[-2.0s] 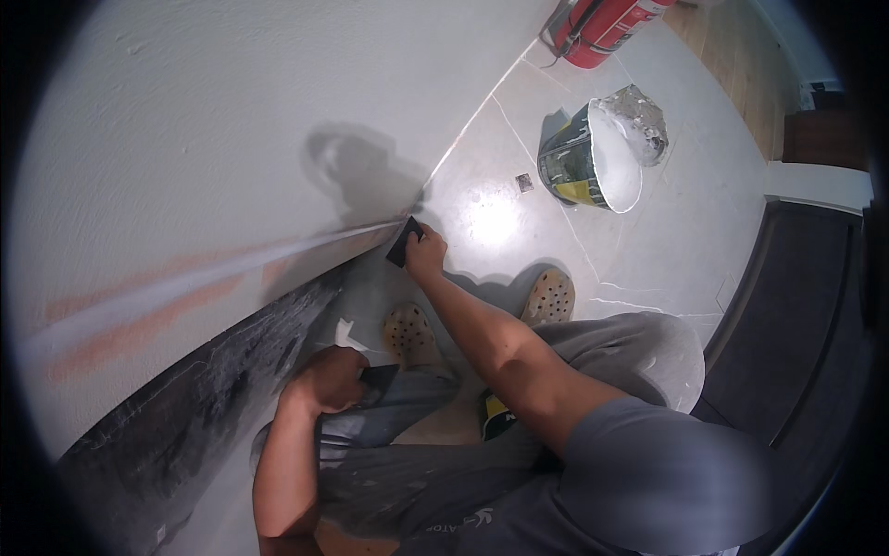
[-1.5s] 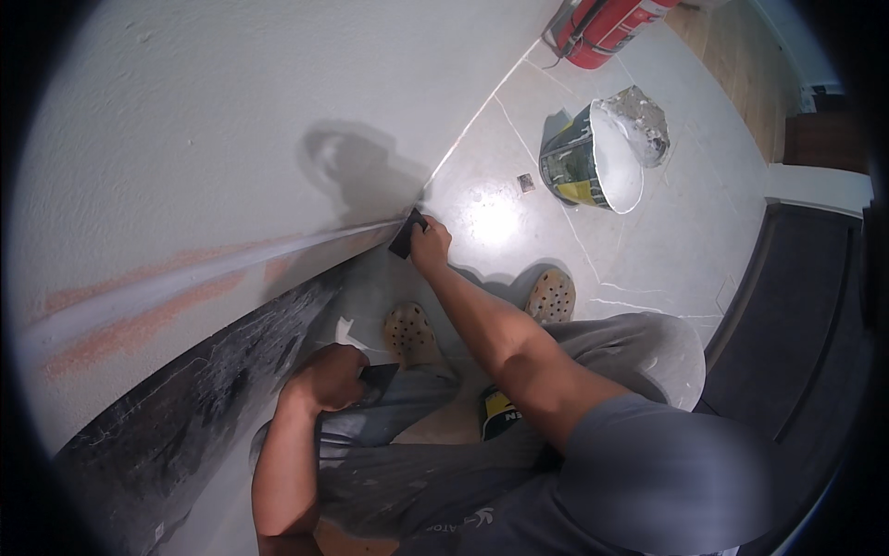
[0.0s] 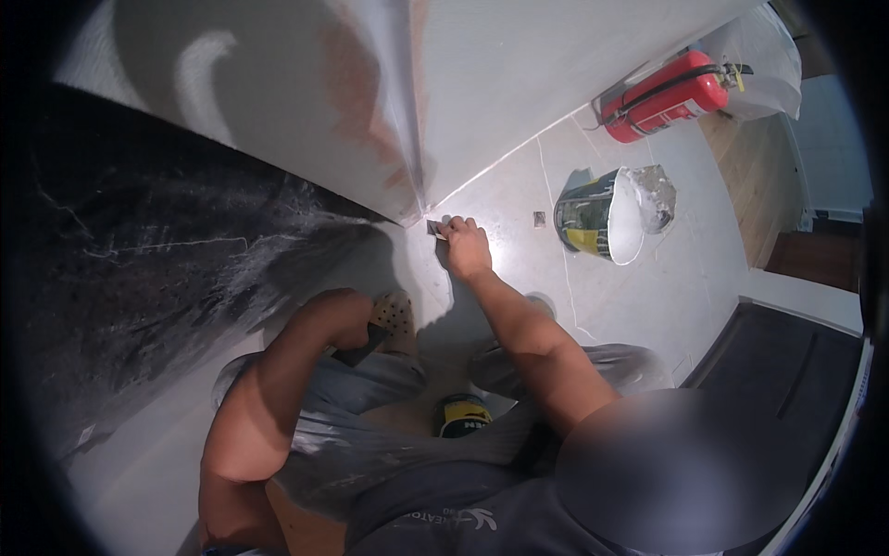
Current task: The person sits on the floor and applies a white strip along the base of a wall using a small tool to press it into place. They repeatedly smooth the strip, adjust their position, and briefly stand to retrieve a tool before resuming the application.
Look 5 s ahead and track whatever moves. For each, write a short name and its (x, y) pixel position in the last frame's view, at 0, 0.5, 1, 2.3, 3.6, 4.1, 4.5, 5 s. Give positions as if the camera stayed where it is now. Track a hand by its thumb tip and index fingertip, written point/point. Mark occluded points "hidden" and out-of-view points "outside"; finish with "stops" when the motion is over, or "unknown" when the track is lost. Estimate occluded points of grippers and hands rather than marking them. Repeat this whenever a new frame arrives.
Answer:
metal putty scraper with wooden grip: (438, 229) (435, 225) (434, 224) (432, 226) (414, 234) (436, 220) stops
right hand: (449, 241)/(443, 230) (447, 234)/(439, 223) (445, 233)/(437, 220) (438, 234)/(437, 228) (419, 246)/(419, 237) (444, 232)/(444, 222) stops

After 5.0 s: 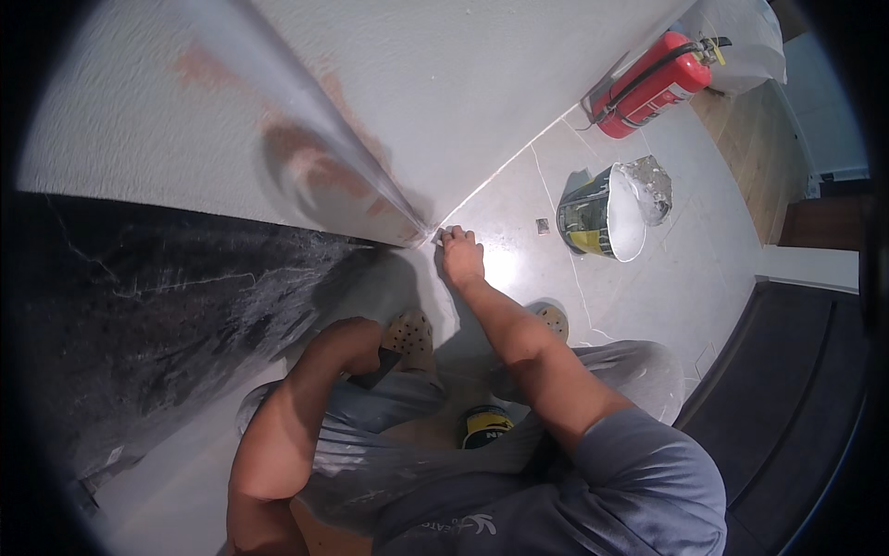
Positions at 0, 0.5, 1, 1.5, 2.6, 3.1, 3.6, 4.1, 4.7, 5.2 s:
metal putty scraper with wooden grip: (439, 238) (431, 245) (430, 244) (433, 243) (433, 243) (431, 247) (429, 247) (425, 249) (444, 258) (414, 271)
right hand: (446, 249)/(447, 240) (438, 256)/(438, 248) (438, 253)/(437, 246) (440, 253)/(439, 245) (440, 253)/(438, 248) (438, 258)/(437, 250) (437, 259)/(434, 250) (432, 257)/(432, 251) (445, 257)/(446, 251) (420, 269)/(425, 266)

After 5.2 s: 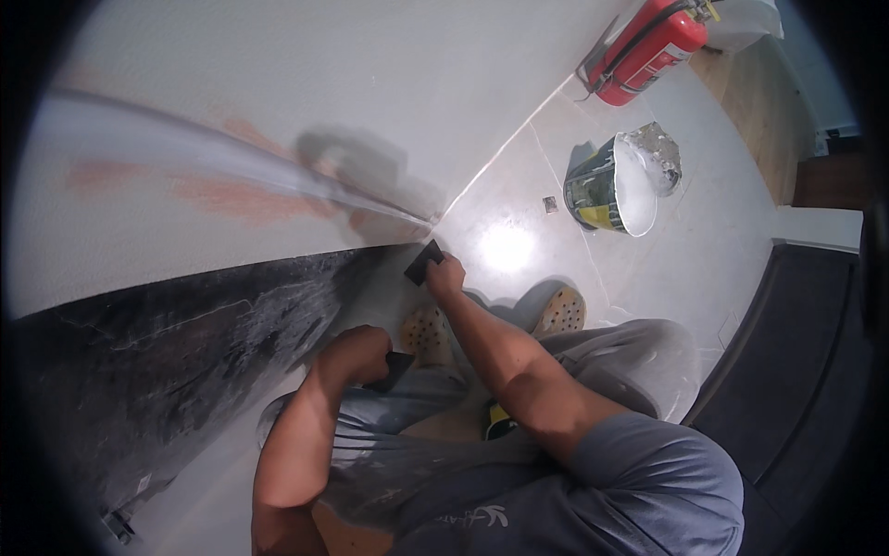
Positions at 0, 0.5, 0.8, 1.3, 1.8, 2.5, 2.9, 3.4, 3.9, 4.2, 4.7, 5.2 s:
metal putty scraper with wooden grip: (424, 263) (420, 261) (420, 262) (427, 253) (451, 254) (435, 239) (436, 265) (552, 217) (565, 293) (548, 315) (552, 355) (524, 358)
metal putty scraper with wooden grip: (392, 370) (390, 370) (390, 369) (392, 370) (392, 368) (391, 368) (385, 356) (399, 321) (432, 337) (454, 347) (466, 341) (427, 450)
left hand: (372, 368)/(382, 362) (371, 368)/(381, 359) (372, 369)/(380, 364) (372, 368)/(381, 362) (381, 360)/(385, 356) (382, 361)/(389, 357) (380, 348)/(383, 340) (389, 317)/(388, 311) (428, 343)/(424, 311) (459, 353)/(438, 305) (471, 344)/(452, 305) (400, 446)/(440, 445)
right hand: (429, 261)/(435, 257) (425, 256)/(431, 253) (425, 257)/(429, 254) (431, 248)/(433, 245) (451, 254)/(456, 242) (439, 246)/(445, 242) (445, 272)/(445, 268) (549, 221)/(545, 197) (565, 313)/(565, 240) (541, 339)/(533, 267) (561, 356)/(548, 325) (550, 364)/(511, 300)

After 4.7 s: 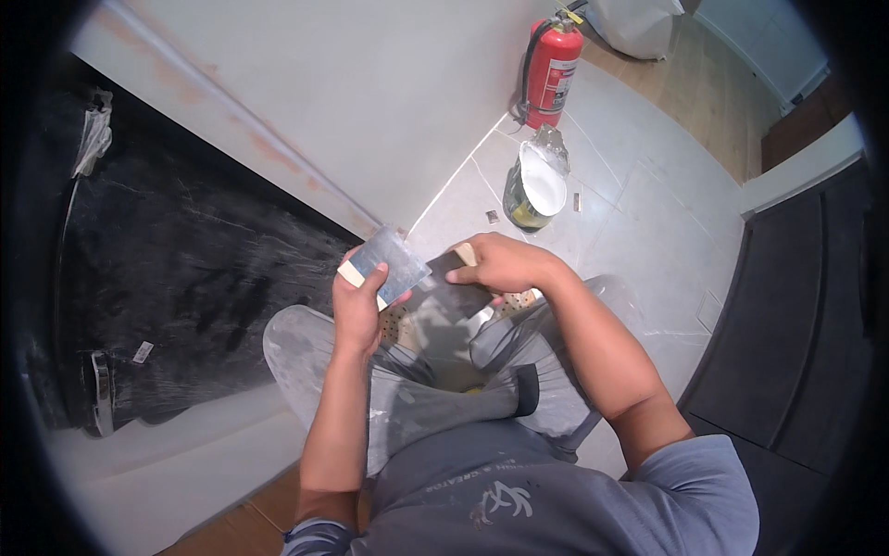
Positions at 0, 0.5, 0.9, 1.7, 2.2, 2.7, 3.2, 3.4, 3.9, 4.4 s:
metal putty scraper with wooden grip: (453, 282) (392, 239) (383, 308) (401, 221) (421, 242) (430, 208) (429, 276) (425, 306) (412, 247) (404, 239)
metal putty scraper with wooden grip: (385, 268) (342, 320) (339, 342) (321, 280) (358, 269) (341, 257) (361, 262) (338, 261) (378, 304) (338, 296)
left hand: (384, 264)/(376, 246) (325, 316)/(348, 310) (315, 314)/(343, 296) (299, 282)/(316, 259) (343, 265)/(346, 245) (334, 253)/(335, 232) (361, 255)/(364, 241) (328, 251)/(327, 238) (344, 290)/(371, 259) (307, 294)/(328, 270)
right hand: (453, 275)/(450, 264) (393, 223)/(389, 214) (384, 295)/(369, 280) (408, 243)/(389, 216) (416, 259)/(396, 218) (412, 241)/(417, 184) (409, 276)/(393, 249) (420, 313)/(404, 288) (415, 261)/(405, 200) (421, 253)/(395, 235)

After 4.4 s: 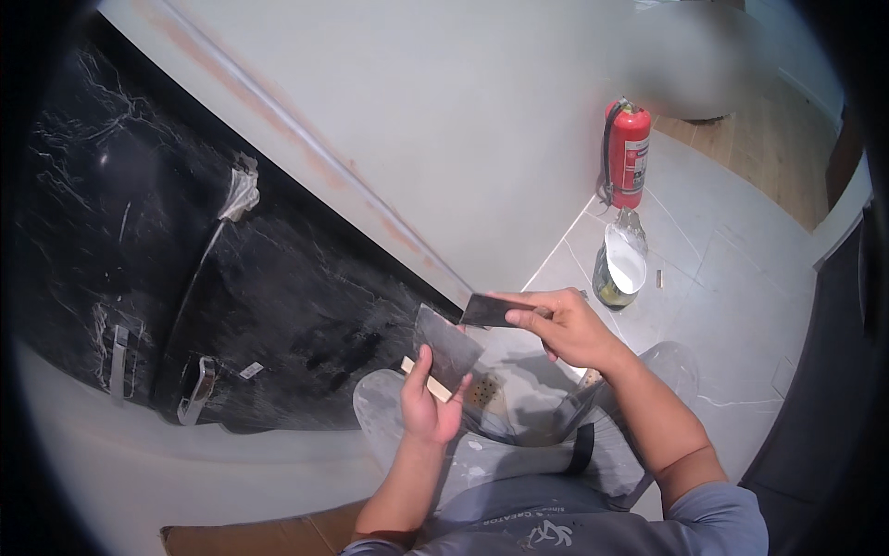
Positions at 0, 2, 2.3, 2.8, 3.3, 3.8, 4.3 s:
metal putty scraper with wooden grip: (500, 311) (480, 347) (476, 349) (437, 406) (499, 333) (493, 425) (486, 340)
metal putty scraper with wooden grip: (442, 353) (450, 369) (473, 398) (412, 387) (436, 404) (431, 397) (453, 391)
left hand: (417, 348)/(436, 332) (445, 362)/(448, 350) (463, 384)/(463, 377) (426, 396)/(442, 397) (440, 398)/(451, 404) (420, 384)/(444, 397) (437, 384)/(445, 365)
right hand: (512, 323)/(493, 308) (508, 357)/(480, 330) (497, 369)/(477, 342) (451, 440)/(424, 414) (492, 333)/(488, 317) (489, 398)/(487, 381) (486, 333)/(476, 315)

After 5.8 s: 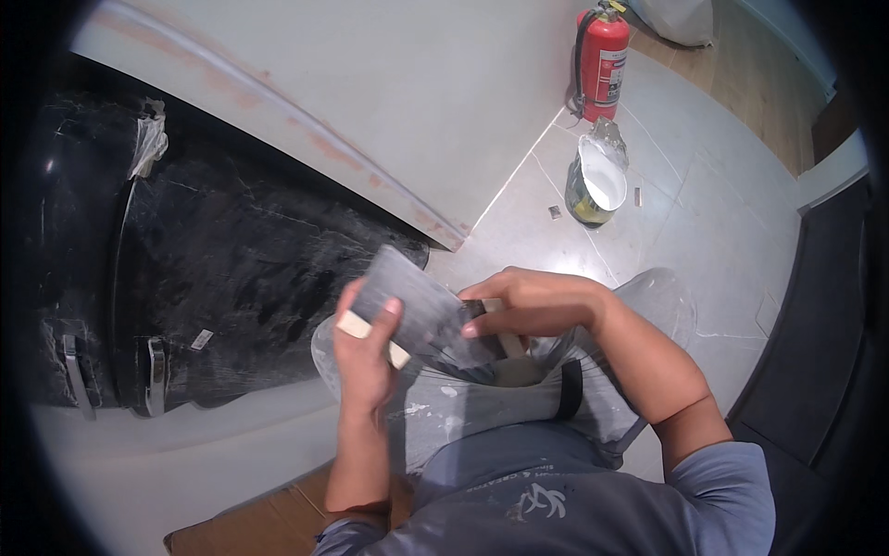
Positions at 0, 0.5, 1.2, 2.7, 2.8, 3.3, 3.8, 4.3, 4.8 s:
metal putty scraper with wooden grip: (475, 332) (430, 297) (414, 303) (492, 316) hidden hidden hidden hidden (508, 296)
metal putty scraper with wooden grip: (397, 304) (414, 341) (378, 387) (391, 347) (393, 345) (408, 331) (415, 331) (415, 317) (476, 327)
left hand: (390, 298)/(382, 279) (407, 322)/(410, 319) (374, 366)/(385, 374) (379, 335)/(366, 343) (382, 335)/(368, 348) (403, 324)/(384, 347) (408, 323)/(390, 349) (406, 315)/(397, 336) (469, 322)/(466, 303)
right hand: (470, 319)/(457, 306) (456, 322)/(431, 293) (421, 325)/(415, 303) (524, 353)/(510, 330) (520, 352)/(508, 333) (521, 351)/(499, 332) (525, 350)/(497, 327) (534, 341)/(510, 315) (526, 318)/(511, 277)

